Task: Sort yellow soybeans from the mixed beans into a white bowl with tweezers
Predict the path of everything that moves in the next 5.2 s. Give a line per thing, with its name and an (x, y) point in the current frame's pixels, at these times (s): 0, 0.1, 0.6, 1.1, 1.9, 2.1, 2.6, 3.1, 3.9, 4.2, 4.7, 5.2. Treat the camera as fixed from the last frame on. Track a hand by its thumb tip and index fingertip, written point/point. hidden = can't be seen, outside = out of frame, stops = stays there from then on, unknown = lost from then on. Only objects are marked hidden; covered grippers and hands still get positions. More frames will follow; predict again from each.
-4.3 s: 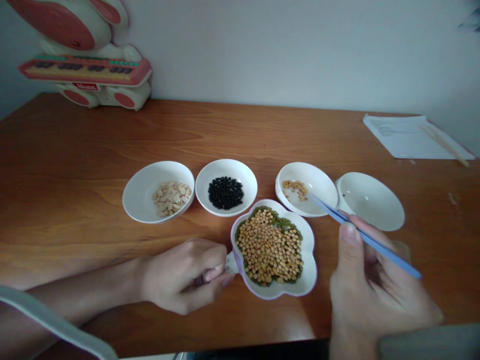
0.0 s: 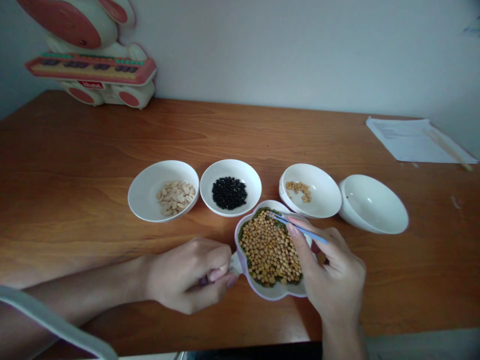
blue tweezers: (298, 228) (298, 228) (301, 228) (304, 229) (306, 230) (304, 230) (301, 229) (356, 243) (298, 229) (332, 241) (313, 234) (302, 233)
right hand: (292, 232)/(290, 219) (293, 232)/(290, 219) (295, 231)/(293, 220) (297, 232)/(296, 221) (298, 234)/(298, 223) (295, 234)/(294, 222) (294, 232)/(292, 220) (334, 241)/(347, 224) (292, 234)/(290, 221) (313, 237)/(319, 225) (302, 237)/(307, 226) (296, 235)/(295, 224)

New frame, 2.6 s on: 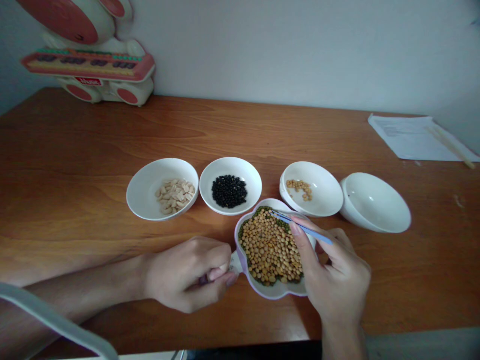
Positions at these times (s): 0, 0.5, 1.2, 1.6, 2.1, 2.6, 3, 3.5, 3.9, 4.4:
blue tweezers: (302, 228) (358, 243) (299, 228) (334, 240) (314, 233) (303, 231) (302, 231) (304, 232) (356, 243) (315, 242)
right hand: (295, 231)/(293, 219) (335, 240)/(349, 222) (293, 233)/(291, 220) (314, 236)/(321, 224) (303, 236)/(308, 225) (297, 234)/(296, 223) (295, 236)/(295, 224) (297, 236)/(296, 224) (331, 237)/(344, 224) (303, 242)/(307, 231)

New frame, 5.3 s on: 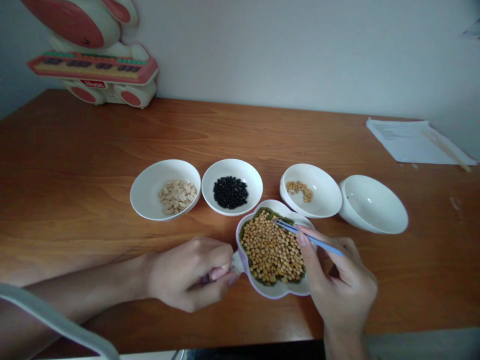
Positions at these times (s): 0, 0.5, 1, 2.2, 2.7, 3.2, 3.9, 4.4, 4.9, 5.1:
blue tweezers: (307, 237) (308, 238) hidden (321, 242) (323, 243) (306, 239) (367, 255) (312, 238) stops

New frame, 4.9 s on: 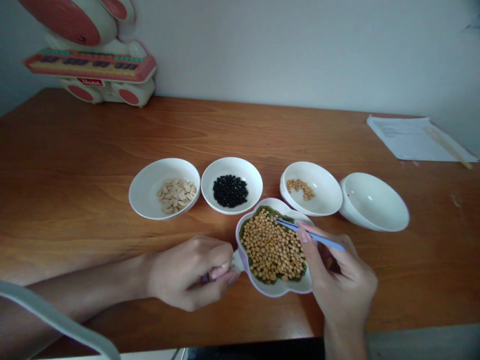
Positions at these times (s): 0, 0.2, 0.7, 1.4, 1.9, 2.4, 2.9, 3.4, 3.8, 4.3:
blue tweezers: (310, 235) (310, 235) (308, 234) (316, 235) (310, 235) (312, 235) (362, 237) (305, 233) (305, 232) (355, 239)
right hand: (300, 239)/(302, 228) (300, 239)/(303, 227) (299, 238)/(300, 225) (305, 239)/(308, 227) (300, 238)/(302, 227) (302, 239)/(304, 228) (341, 233)/(351, 221) (298, 236)/(299, 225) (298, 236)/(297, 224) (330, 233)/(340, 222)

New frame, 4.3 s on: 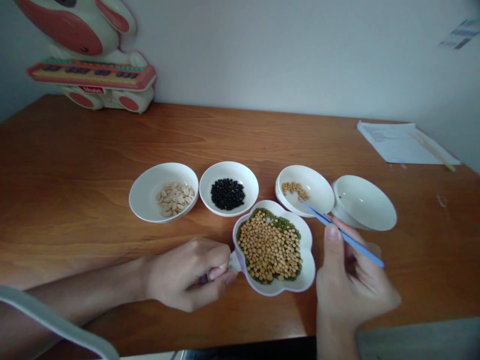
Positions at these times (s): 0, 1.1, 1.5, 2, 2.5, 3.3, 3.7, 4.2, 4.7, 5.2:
blue tweezers: (345, 237) (300, 237) (300, 237) (356, 235) (311, 238) (309, 238) (308, 238) (301, 234) (365, 248) (313, 237)
right hand: (322, 232)/(332, 222) (293, 239)/(292, 228) (292, 239)/(292, 228) (338, 233)/(346, 224) (301, 241)/(304, 231) unknown

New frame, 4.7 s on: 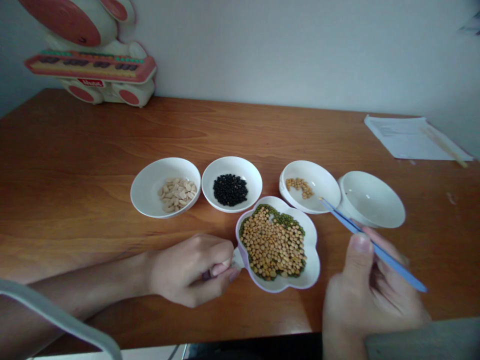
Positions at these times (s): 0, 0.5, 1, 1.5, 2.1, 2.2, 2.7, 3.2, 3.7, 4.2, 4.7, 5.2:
blue tweezers: (373, 246) (318, 235) (311, 199) (298, 216) (295, 216) (295, 215) (315, 211) (356, 196) (263, 186) (259, 184) (351, 168) (312, 205)
right hand: (342, 241)/(354, 227) (304, 238)/(311, 225) (298, 202)/(290, 200) (287, 216)/(284, 215) (286, 217)/(281, 215) (286, 217)/(281, 215) (300, 209)/(298, 204) (324, 210)/(326, 187) (260, 189)/(254, 184) (255, 186)/(251, 184) (335, 171)/(330, 158) (301, 209)/(298, 204)

